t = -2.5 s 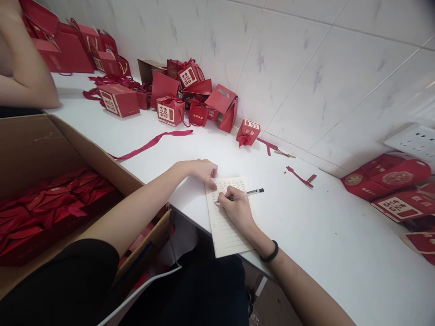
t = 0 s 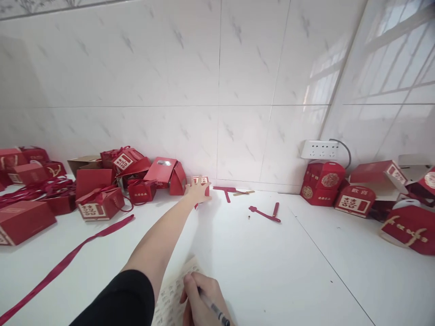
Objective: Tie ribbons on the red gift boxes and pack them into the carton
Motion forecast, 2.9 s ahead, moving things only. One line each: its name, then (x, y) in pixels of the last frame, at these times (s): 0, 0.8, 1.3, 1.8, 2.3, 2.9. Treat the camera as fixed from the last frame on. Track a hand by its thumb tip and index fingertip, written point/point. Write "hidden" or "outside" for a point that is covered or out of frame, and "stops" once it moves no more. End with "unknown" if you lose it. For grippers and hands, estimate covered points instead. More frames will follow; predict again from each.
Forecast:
red gift box with ribbon bow: (200, 189) (162, 290) (149, 325) (144, 325) (148, 319) (146, 315)
black and clear pen: (211, 305) (223, 295) (223, 314) (224, 323) outside (226, 308)
left hand: (211, 200)/(209, 184) (156, 245)/(163, 241) (155, 279)/(162, 253) (148, 273)/(160, 259) (157, 283)/(161, 281) (162, 289)/(168, 281)
right hand: (182, 268)/(182, 302) (204, 260)/(210, 258) (199, 276)/(207, 288) (192, 287)/(204, 294) (189, 290)/(202, 298) (221, 278)/(211, 259)

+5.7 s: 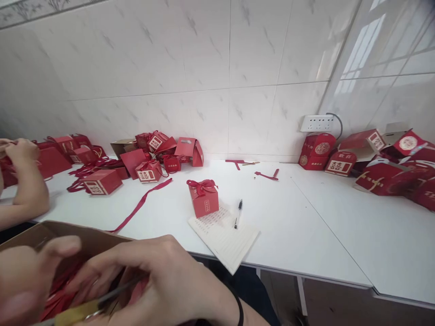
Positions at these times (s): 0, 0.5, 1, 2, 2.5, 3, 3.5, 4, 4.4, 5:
right hand: outside/(77, 295) (183, 313)/(169, 302) outside/(187, 313) (225, 190)/(222, 192) (221, 197)/(226, 203) (220, 203)/(231, 210) (218, 208)/(226, 213) (223, 213)/(234, 214) (223, 199)/(230, 209) (196, 226)/(199, 237)

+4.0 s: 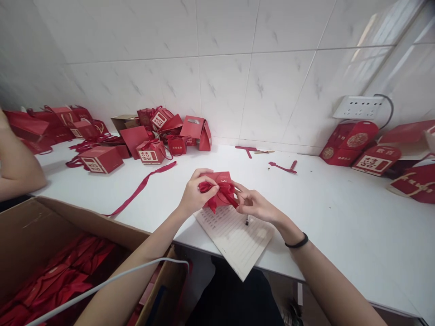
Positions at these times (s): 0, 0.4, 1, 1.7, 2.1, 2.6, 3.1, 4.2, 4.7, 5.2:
right hand: (235, 209)/(249, 211) (237, 193)/(244, 205) (201, 220)/(204, 233) (230, 185)/(224, 178) (224, 182)/(220, 186) (230, 177)/(227, 178) (232, 180)/(229, 180) (225, 189)/(231, 190) (228, 183)/(239, 191) (227, 183)/(234, 196)

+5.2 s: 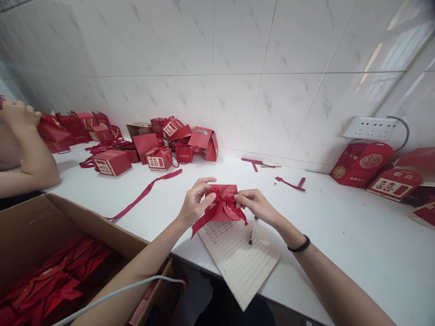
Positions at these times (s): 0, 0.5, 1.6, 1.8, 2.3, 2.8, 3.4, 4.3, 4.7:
left hand: (215, 194)/(215, 196) (213, 193)/(207, 196) (208, 193)/(205, 194) (208, 194)/(205, 198) (210, 200)/(211, 198) (214, 196)/(216, 191) (207, 193)/(209, 193) (209, 196)/(206, 199) (206, 196)/(207, 193)

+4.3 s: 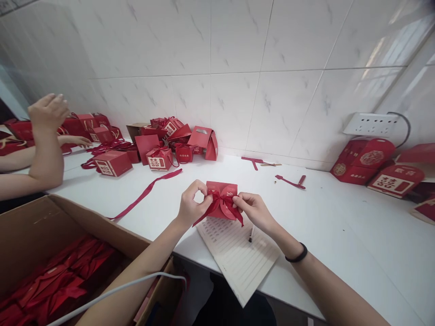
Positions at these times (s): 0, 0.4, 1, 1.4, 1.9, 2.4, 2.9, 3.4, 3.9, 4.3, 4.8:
left hand: (208, 194)/(205, 198) (205, 194)/(206, 192) (212, 195)/(210, 193) (212, 193)/(209, 191) (204, 195)/(205, 198) (205, 195)/(205, 197) (209, 198)/(208, 193) (208, 196)/(209, 190) (219, 198)/(220, 197) stops
right hand: (233, 195)/(238, 210) (232, 196)/(237, 210) (232, 195)/(237, 210) (233, 195)/(237, 209) (233, 196)/(243, 210) (233, 195)/(244, 210) (234, 195)/(243, 211) (235, 194)/(241, 211) (231, 210)/(238, 213) (233, 219)/(244, 220) (235, 203)/(245, 208)

